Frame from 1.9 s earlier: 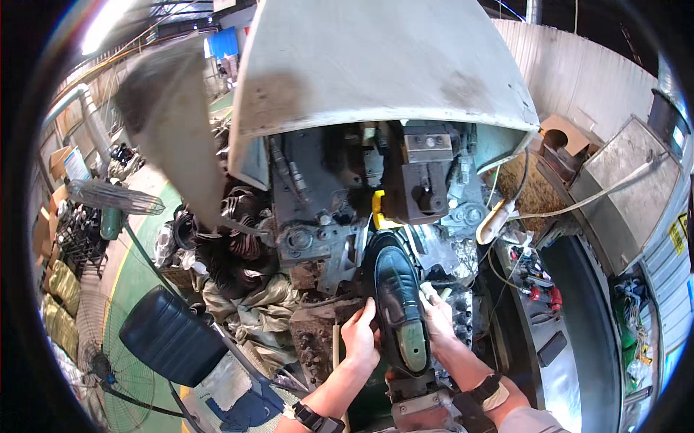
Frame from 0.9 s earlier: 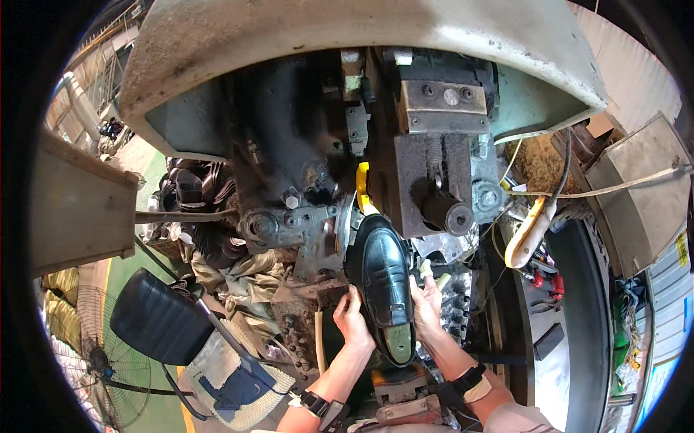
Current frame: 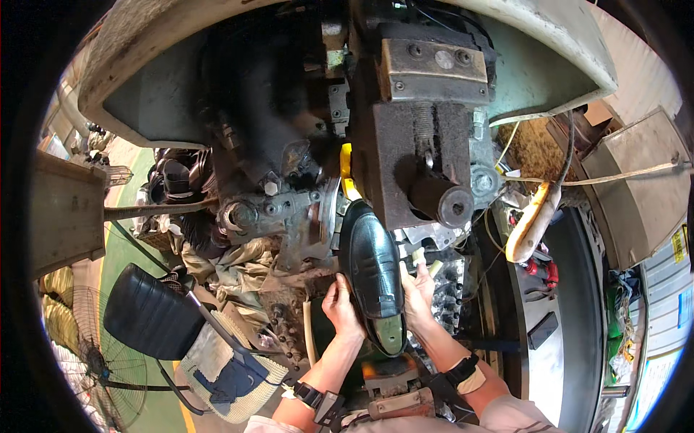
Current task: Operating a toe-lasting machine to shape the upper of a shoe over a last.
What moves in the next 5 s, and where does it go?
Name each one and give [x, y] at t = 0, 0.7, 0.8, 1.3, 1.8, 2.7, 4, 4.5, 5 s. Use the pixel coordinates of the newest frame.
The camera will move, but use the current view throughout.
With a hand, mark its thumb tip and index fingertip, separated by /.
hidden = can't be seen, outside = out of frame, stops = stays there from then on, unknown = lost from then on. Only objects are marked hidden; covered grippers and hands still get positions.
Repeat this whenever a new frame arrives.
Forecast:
black leather shoe on green last: [374, 276] [376, 276] [376, 276] [376, 276] [376, 276] [389, 278] [390, 267] [383, 279] [382, 281]
left hand: [337, 277]/[348, 275] [320, 276]/[328, 278] [282, 296]/[285, 294] [277, 359]/[276, 360] [266, 345]/[259, 339] [410, 319]/[359, 272] [417, 302]/[368, 269] [417, 315]/[367, 279] [405, 314]/[365, 279]
right hand: [402, 265]/[412, 250] [417, 266]/[418, 257] [446, 270]/[446, 261] [493, 297]/[493, 295] [472, 306]/[471, 300] [435, 311]/[447, 303] [437, 309]/[444, 293] [434, 311]/[443, 303] [436, 306]/[443, 297]

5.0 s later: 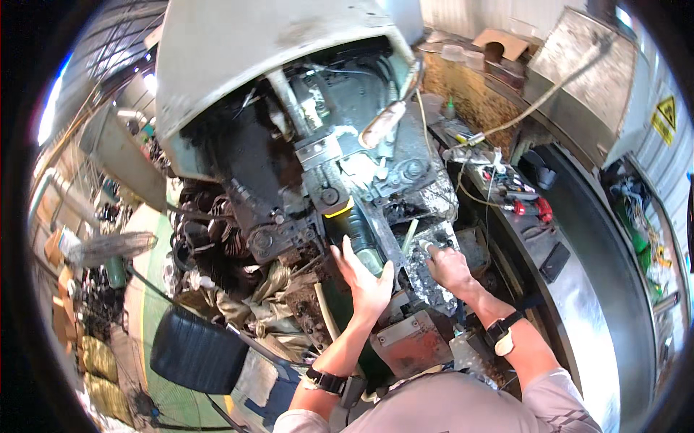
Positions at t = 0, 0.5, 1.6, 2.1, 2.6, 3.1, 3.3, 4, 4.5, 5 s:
black leather shoe on green last: [356, 236] [360, 241] [431, 301] [533, 310] [611, 337] [620, 360] [625, 374] stops
black leather shoe upper: [539, 170] [539, 170] [539, 170] [539, 170] [539, 170] [539, 170] [539, 170] [555, 267] [583, 306] [602, 336]
green shoe last: hidden hidden hidden hidden hidden hidden hidden hidden [541, 168] [594, 275]
left hand: [389, 264]/[343, 239] [341, 283]/[336, 271] [418, 261]/[415, 245] [519, 250]/[509, 252] [526, 312]/[519, 301] [529, 249]/[531, 239] [528, 241]/[529, 230] [539, 175]/[536, 166] [536, 182]/[531, 165] [579, 308]/[589, 310]
right hand: [427, 261]/[432, 252] [367, 286]/[389, 223] [448, 373]/[477, 317] [531, 359]/[561, 322] [624, 353]/[620, 350] [612, 384]/[619, 386] [586, 372]/[592, 370] [596, 268]/[593, 276] [601, 324]/[597, 324] [603, 367]/[598, 358]

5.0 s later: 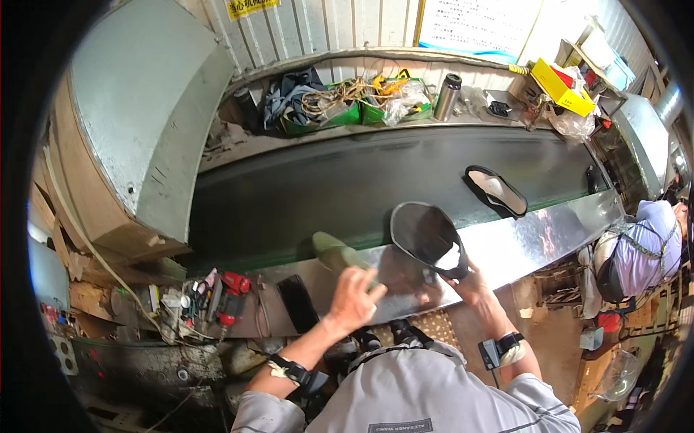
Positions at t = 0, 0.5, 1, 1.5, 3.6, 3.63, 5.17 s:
black leather shoe upper: [429, 239] [389, 290] [380, 288] [391, 302] outside stops
green shoe last: [340, 255] [398, 303] [400, 308] [416, 322] outside outside outside
left hand: [371, 299]/[381, 287] [349, 246]/[362, 253] [343, 252]/[339, 258] [366, 270]/[347, 273] outside outside outside
right hand: [469, 255]/[454, 252] [434, 329]/[429, 316] [403, 333]/[417, 290] [423, 338]/[423, 307] outside outside [265, 346]/[263, 330]

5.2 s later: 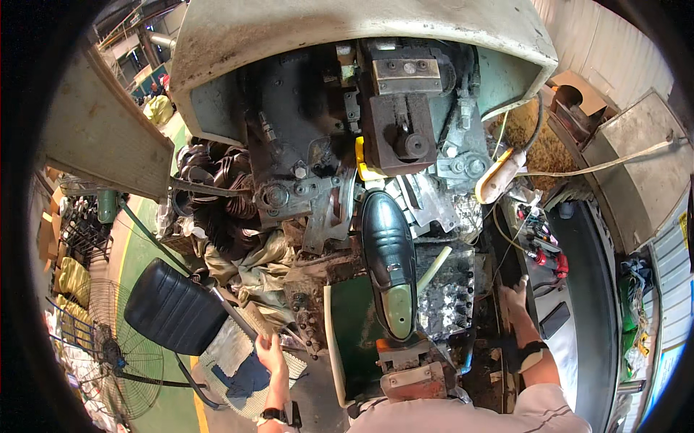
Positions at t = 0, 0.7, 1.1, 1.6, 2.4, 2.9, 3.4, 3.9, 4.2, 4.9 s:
black leather shoe upper: [388, 258] [388, 258] [383, 252] [385, 256] [381, 257] [374, 254] [373, 254] [374, 256] [374, 256] [382, 264]
green shoe last: [398, 301] [398, 301] [392, 293] [396, 300] [390, 298] [379, 281] [372, 280] [373, 281] [372, 282] [377, 287]
left hand: [275, 335]/[267, 333] [280, 312]/[273, 309] [340, 269]/[354, 266] [354, 268]/[372, 259] [357, 277]/[354, 263] [400, 292]/[350, 261] [395, 293]/[347, 262] [396, 294]/[348, 262] [395, 293]/[347, 262] [399, 295]/[364, 265]
right hand: [504, 284]/[513, 281] [471, 275]/[470, 272] [420, 253]/[401, 252] [415, 254]/[381, 262] [434, 287]/[435, 272] [427, 310]/[432, 302] [427, 305]/[429, 299] stops

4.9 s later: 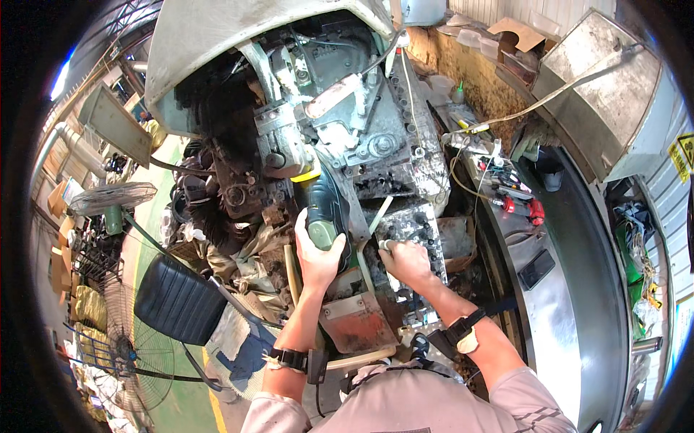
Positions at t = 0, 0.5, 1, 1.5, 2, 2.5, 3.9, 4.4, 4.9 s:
black leather shoe upper: [323, 210] [324, 206] [325, 209] [320, 199] [311, 252] [429, 295] [594, 402] stops
green shoe last: [322, 232] [325, 232] [330, 236] [330, 234] [347, 301] [448, 364] [593, 403] stops
black leather shoe upper: [550, 174] [550, 174] [550, 174] [550, 174] [550, 174] [550, 174] [569, 193] [591, 280] [589, 338]
left hand: [342, 238]/[307, 211] [343, 237]/[306, 210] [337, 241]/[314, 208] [313, 222]/[313, 206] [305, 226]/[303, 206] [427, 265]/[429, 243] [556, 210]/[551, 191] [535, 183]/[525, 160] [567, 267]/[580, 266]
right hand: [382, 251]/[389, 251] [385, 249]/[392, 249] [375, 247]/[385, 220] [324, 247]/[353, 196] [353, 310]/[368, 244] [428, 384]/[483, 333] [581, 329]/[586, 330] [584, 319]/[581, 322] [570, 378]/[567, 367]

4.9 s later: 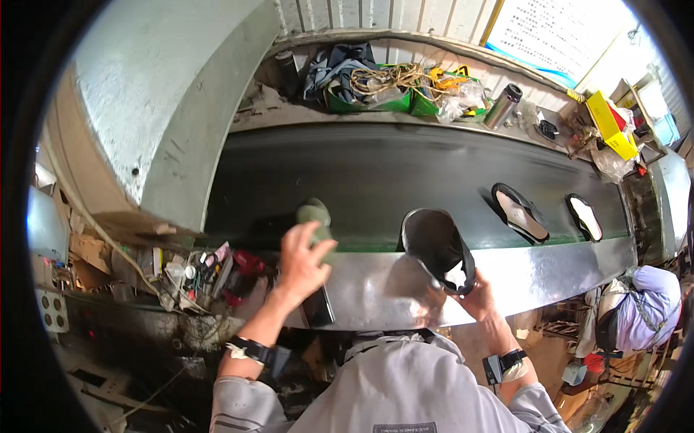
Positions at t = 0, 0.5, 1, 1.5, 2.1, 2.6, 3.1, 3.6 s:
black leather shoe upper: [437, 250] [467, 282] [465, 302] [417, 301] [420, 307] [401, 332] outside outside
green shoe last: [314, 224] [444, 328] [444, 328] [432, 318] [457, 333] [446, 371] outside outside
left hand: [323, 264]/[330, 245] [425, 278]/[418, 268] [416, 273]/[411, 263] [380, 242]/[385, 252] [384, 262]/[370, 264] [364, 284]/[351, 281] outside outside
right hand: [476, 268]/[459, 264] [508, 296]/[493, 288] [505, 314]/[488, 305] [437, 351]/[434, 342] [431, 345]/[449, 308] [432, 344]/[429, 307] outside/[297, 429] outside

